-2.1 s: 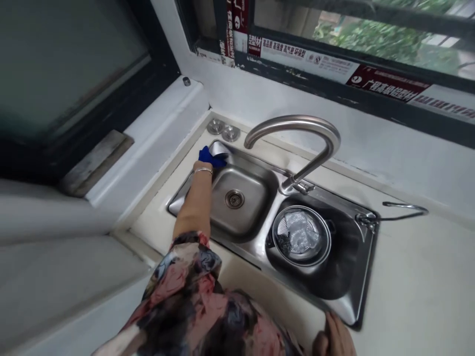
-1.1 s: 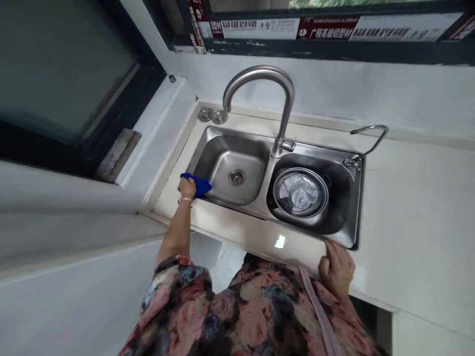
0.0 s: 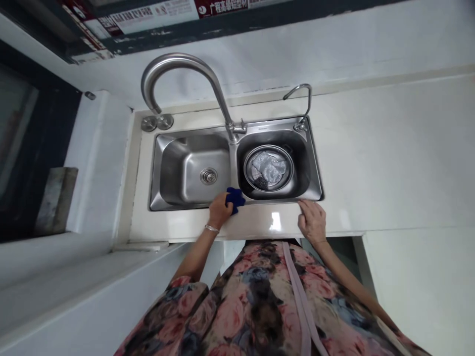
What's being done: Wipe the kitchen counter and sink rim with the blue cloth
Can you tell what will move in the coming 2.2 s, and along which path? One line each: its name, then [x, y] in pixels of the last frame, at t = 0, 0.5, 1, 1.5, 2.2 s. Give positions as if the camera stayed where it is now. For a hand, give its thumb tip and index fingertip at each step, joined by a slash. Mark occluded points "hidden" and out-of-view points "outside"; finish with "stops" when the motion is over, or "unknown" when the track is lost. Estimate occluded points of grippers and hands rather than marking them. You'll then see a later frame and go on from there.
blue cloth: [235, 199] [283, 197] [320, 193] [309, 165] [310, 166]
left hand: [227, 202]/[230, 194] [274, 197]/[277, 189] [313, 193]/[316, 184] [305, 161]/[302, 153] [307, 165]/[311, 156]
right hand: [304, 214]/[297, 202] [311, 214]/[301, 208] [350, 221]/[338, 220] [360, 224]/[350, 222] [334, 244]/[324, 242]

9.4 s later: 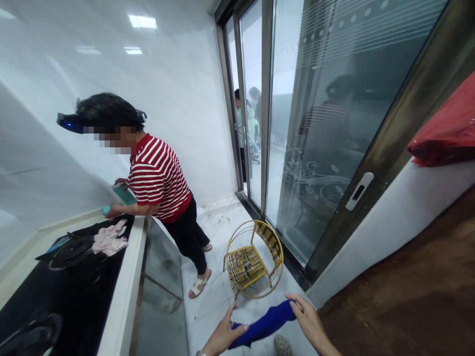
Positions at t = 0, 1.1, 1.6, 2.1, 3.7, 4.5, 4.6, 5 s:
blue cloth: [266, 323] hidden [240, 335] [221, 325] hidden hidden hidden hidden

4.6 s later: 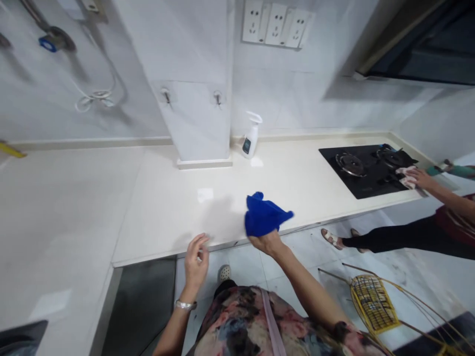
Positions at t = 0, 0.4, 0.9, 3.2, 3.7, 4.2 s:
blue cloth: [264, 216] [223, 218] [231, 189] [166, 169] [163, 169] [156, 232]
left hand: [206, 246]/[210, 239] [147, 250]/[153, 242] [146, 245]/[150, 239] unknown
right hand: [246, 225]/[245, 223] [219, 226]/[220, 210] [224, 193]/[232, 180] [161, 166]/[171, 155] [159, 166]/[170, 156] [158, 238]/[156, 216]

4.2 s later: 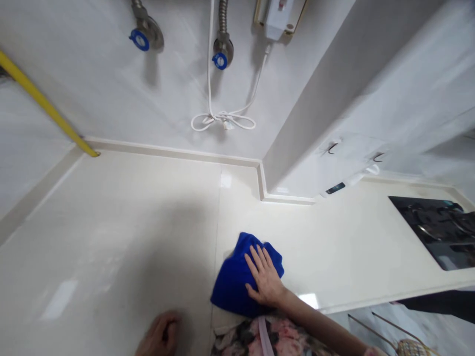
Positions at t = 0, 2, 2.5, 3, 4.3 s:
blue cloth: [246, 275] [305, 229] [278, 218] [234, 252] [304, 250]
right hand: [247, 282]/[244, 253] [299, 223]/[309, 214] [268, 210]/[281, 204] [227, 260]/[225, 235] [298, 255]/[302, 235]

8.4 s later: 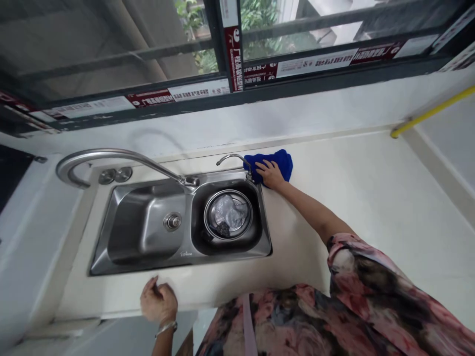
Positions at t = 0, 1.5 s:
blue cloth: [269, 166] [373, 249]
right hand: [263, 176]/[254, 170] [360, 253]/[368, 236]

